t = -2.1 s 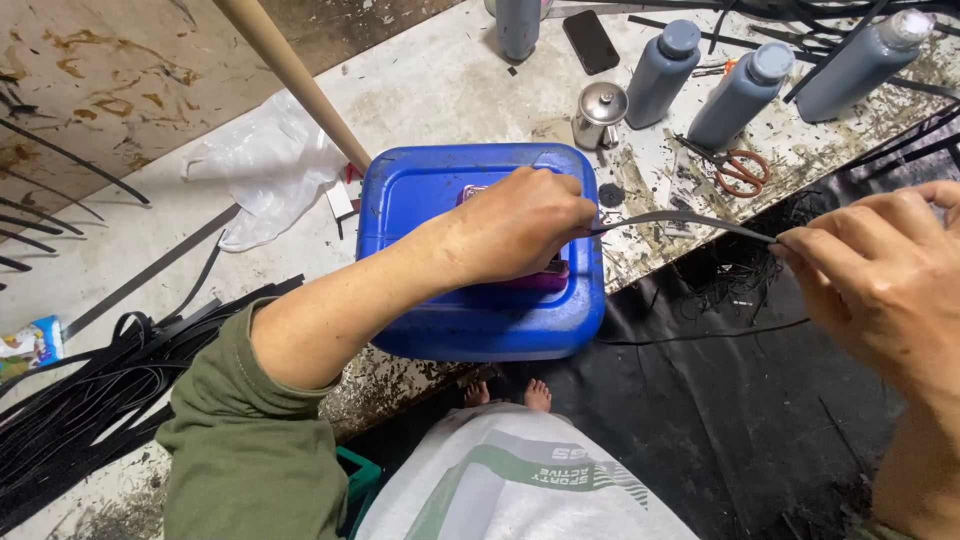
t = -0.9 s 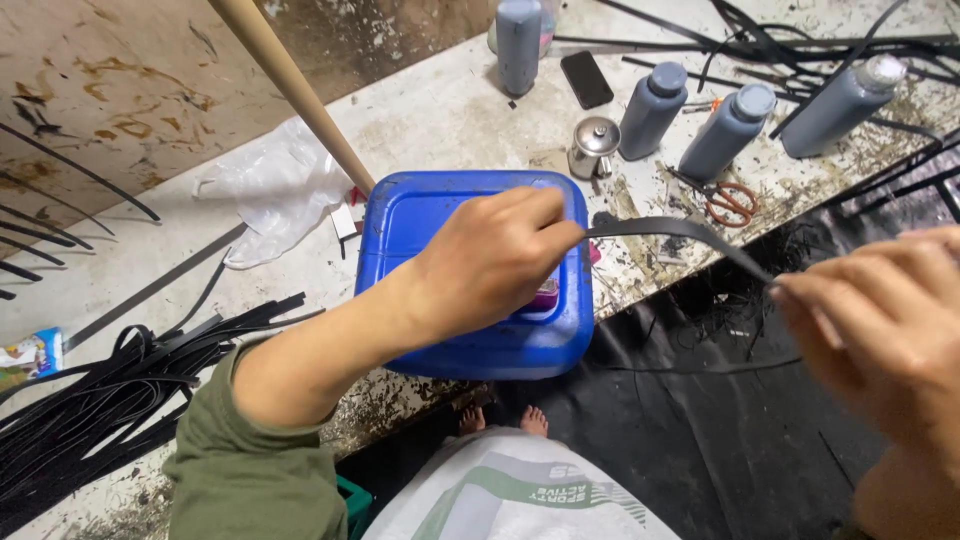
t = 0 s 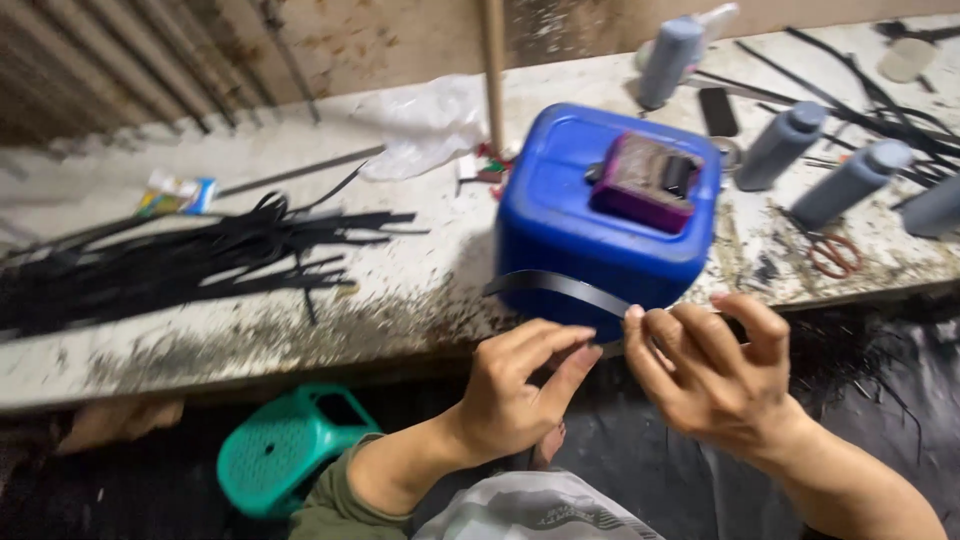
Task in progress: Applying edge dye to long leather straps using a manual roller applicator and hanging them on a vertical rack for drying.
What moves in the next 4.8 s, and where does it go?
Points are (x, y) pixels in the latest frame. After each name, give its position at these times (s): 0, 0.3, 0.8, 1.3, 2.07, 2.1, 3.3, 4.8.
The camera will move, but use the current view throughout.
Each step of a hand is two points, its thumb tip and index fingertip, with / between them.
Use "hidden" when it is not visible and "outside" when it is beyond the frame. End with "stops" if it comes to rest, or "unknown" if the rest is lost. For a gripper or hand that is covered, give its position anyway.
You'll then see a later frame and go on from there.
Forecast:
long black leather strap: (588, 293) (472, 353) (370, 406) (337, 442) (307, 482) (306, 482) (297, 504) (284, 536)
left hand: (592, 350)/(591, 337) (492, 372)/(493, 372) (393, 413)/(400, 421) (352, 449)/(357, 454) (343, 466)/(347, 470) (341, 466)/(346, 470) (322, 489)/(328, 488) outside
right hand: (634, 313)/(630, 326) (517, 370)/(512, 378) (421, 402)/(420, 402) (385, 423)/(391, 423) (351, 447)/(364, 446) (351, 448)/(363, 446) (331, 465)/(340, 461) (317, 483)/(322, 495)

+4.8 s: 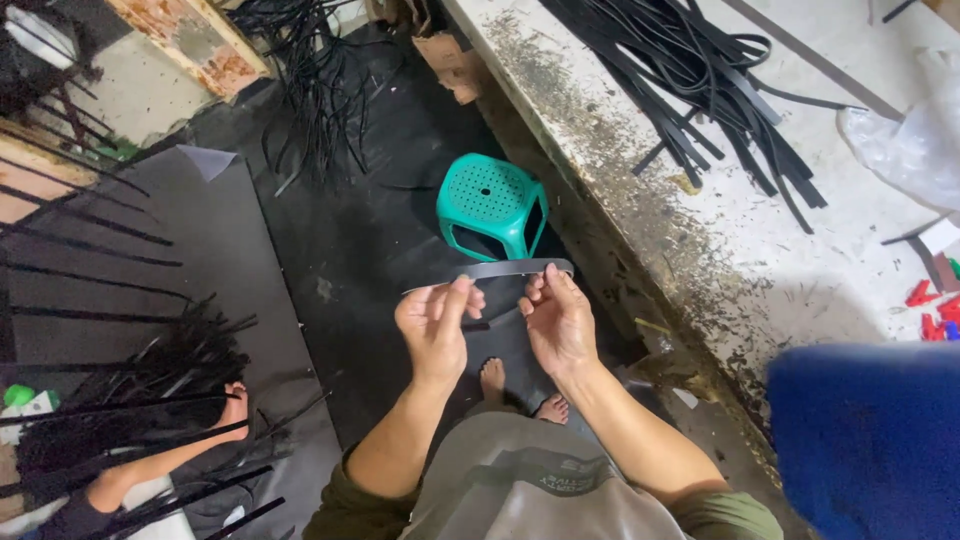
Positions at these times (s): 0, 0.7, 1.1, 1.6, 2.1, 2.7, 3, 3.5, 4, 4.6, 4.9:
long black leather strap: (510, 267) (452, 208) (468, 166) (448, 157) (485, 135) (463, 48) outside outside outside outside outside
left hand: (465, 280)/(467, 288) (387, 231)/(392, 235) (369, 210)/(372, 214) (347, 201)/(349, 203) (337, 201)/(339, 202) (354, 73)/(361, 83) outside outside outside outside outside
right hand: (550, 267)/(544, 277) (529, 190)/(523, 199) (525, 150)/(523, 161) (547, 121)/(546, 128) (625, 79)/(622, 86) outside outside outside outside outside outside

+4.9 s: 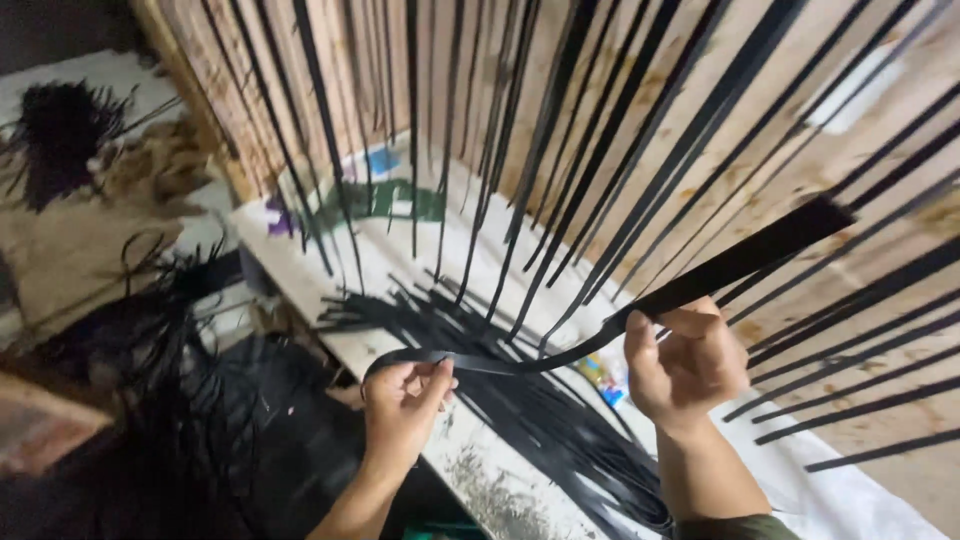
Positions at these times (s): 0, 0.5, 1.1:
long black leather strap: (547, 363) (739, 265) (854, 207)
left hand: (448, 363)/(450, 384) (531, 304)/(529, 326) (621, 333)/(625, 338)
right hand: (643, 317)/(657, 335) outside outside

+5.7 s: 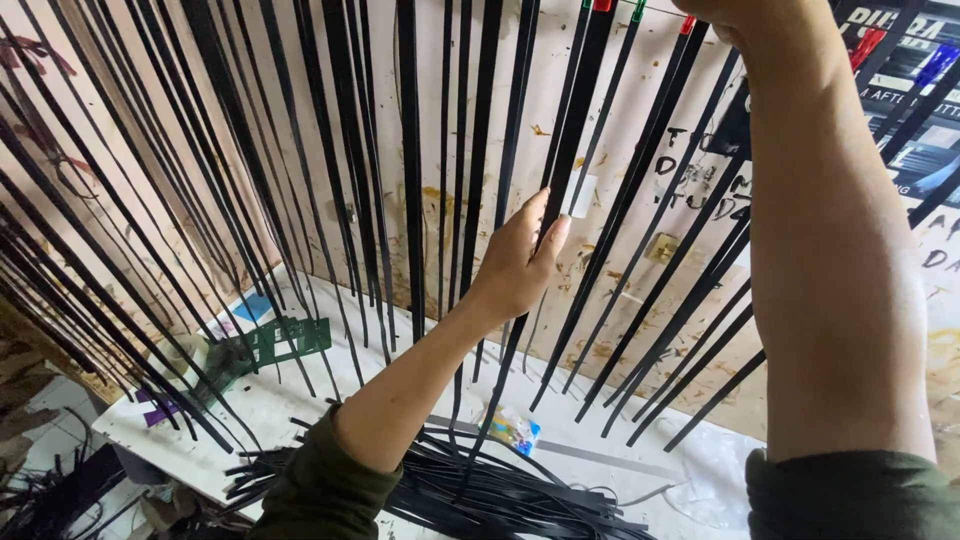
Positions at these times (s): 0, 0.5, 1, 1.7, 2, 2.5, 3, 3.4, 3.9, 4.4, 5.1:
long black leather strap: (543, 240) (532, 245) (520, 313) hidden hidden hidden hidden hidden hidden hidden hidden
left hand: (566, 221)/(546, 192) (553, 230)/(536, 203) (520, 398)/(527, 393) outside outside outside outside outside outside outside outside

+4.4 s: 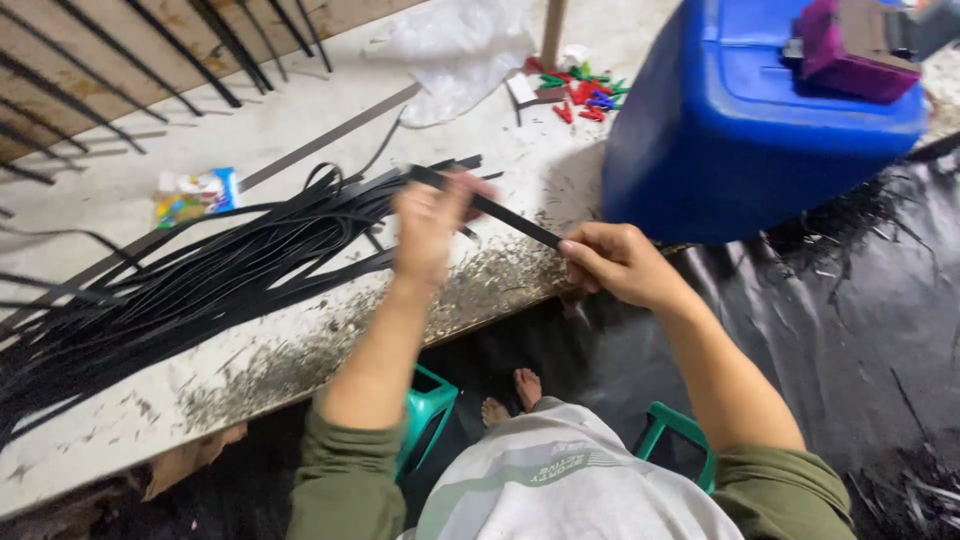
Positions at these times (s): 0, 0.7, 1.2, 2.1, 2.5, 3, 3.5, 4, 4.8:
long black leather strap: (543, 235) (759, 136) outside outside (751, 64) (755, 57) outside outside outside
left hand: (467, 171)/(483, 179) (463, 47)/(467, 67) outside outside outside outside outside outside (855, 23)/(871, 17)
right hand: (563, 247)/(557, 260) (859, 158)/(846, 162) outside (914, 2)/outside (915, 4)/outside (914, 8)/outside (920, 12)/(912, 3) (907, 18)/(898, 20) (922, 44)/(920, 46)

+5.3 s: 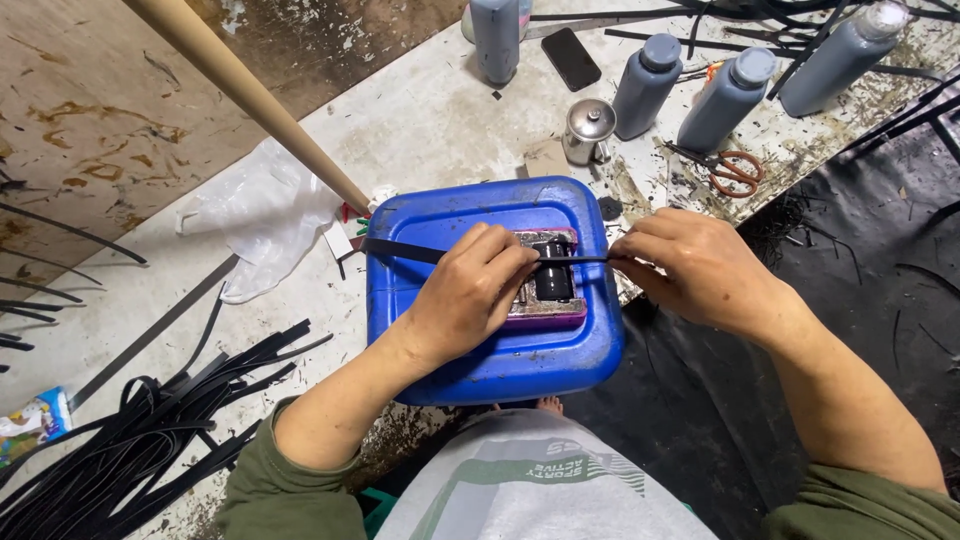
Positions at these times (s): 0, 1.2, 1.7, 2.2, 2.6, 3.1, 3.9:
long black leather strap: (398, 251) (400, 264) (399, 265) (401, 270) (403, 269) stops
right hand: (618, 267)/(619, 260) (636, 259)/(646, 257) (561, 257)/(568, 258) (641, 259)/(648, 255) (594, 264)/(595, 259) (593, 256)/(597, 257) (591, 268)/(592, 259)

